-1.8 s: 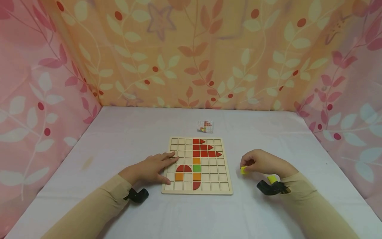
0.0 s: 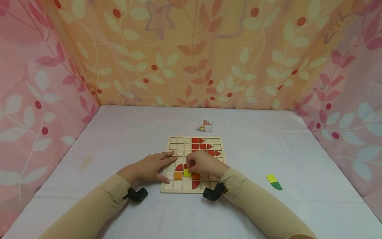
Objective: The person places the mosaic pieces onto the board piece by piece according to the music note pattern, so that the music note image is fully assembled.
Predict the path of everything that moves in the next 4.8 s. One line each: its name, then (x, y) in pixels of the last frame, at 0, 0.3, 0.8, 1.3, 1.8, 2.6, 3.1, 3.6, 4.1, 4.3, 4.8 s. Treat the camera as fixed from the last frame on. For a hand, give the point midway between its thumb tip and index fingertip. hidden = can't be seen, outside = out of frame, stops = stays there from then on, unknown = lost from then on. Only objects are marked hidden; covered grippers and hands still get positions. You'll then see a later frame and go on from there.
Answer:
yellow square mosaic piece: (272, 179) (272, 179) (272, 179) (272, 179) (272, 179) (272, 179) (270, 178) (266, 176) (239, 166) (227, 166) (203, 170)
right hand: (187, 172) (187, 175) (186, 175) (203, 166) (235, 161) (269, 177) (271, 181) (267, 177) (241, 167) (228, 166) (202, 171)

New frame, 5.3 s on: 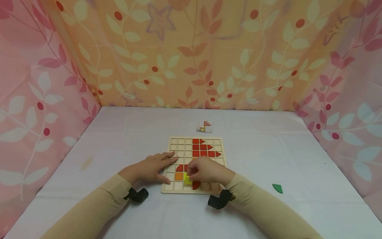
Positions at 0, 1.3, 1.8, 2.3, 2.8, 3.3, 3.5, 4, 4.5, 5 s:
green quarter-circle mosaic piece: (278, 189) (278, 189) (278, 189) (278, 189) (278, 189) (274, 188) (270, 187) (233, 171) (199, 176) (182, 182)
right hand: (188, 180) (189, 184) (217, 170) (257, 172) (280, 188) (277, 189) (272, 186) (233, 173) (196, 178) (178, 181)

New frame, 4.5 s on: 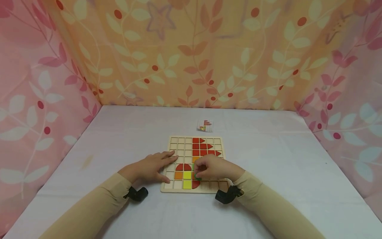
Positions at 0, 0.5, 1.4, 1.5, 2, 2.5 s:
green quarter-circle mosaic piece: (198, 176) (181, 181) (178, 184) stops
right hand: (195, 177) (177, 180) (175, 182) (174, 182) (176, 179) (177, 179)

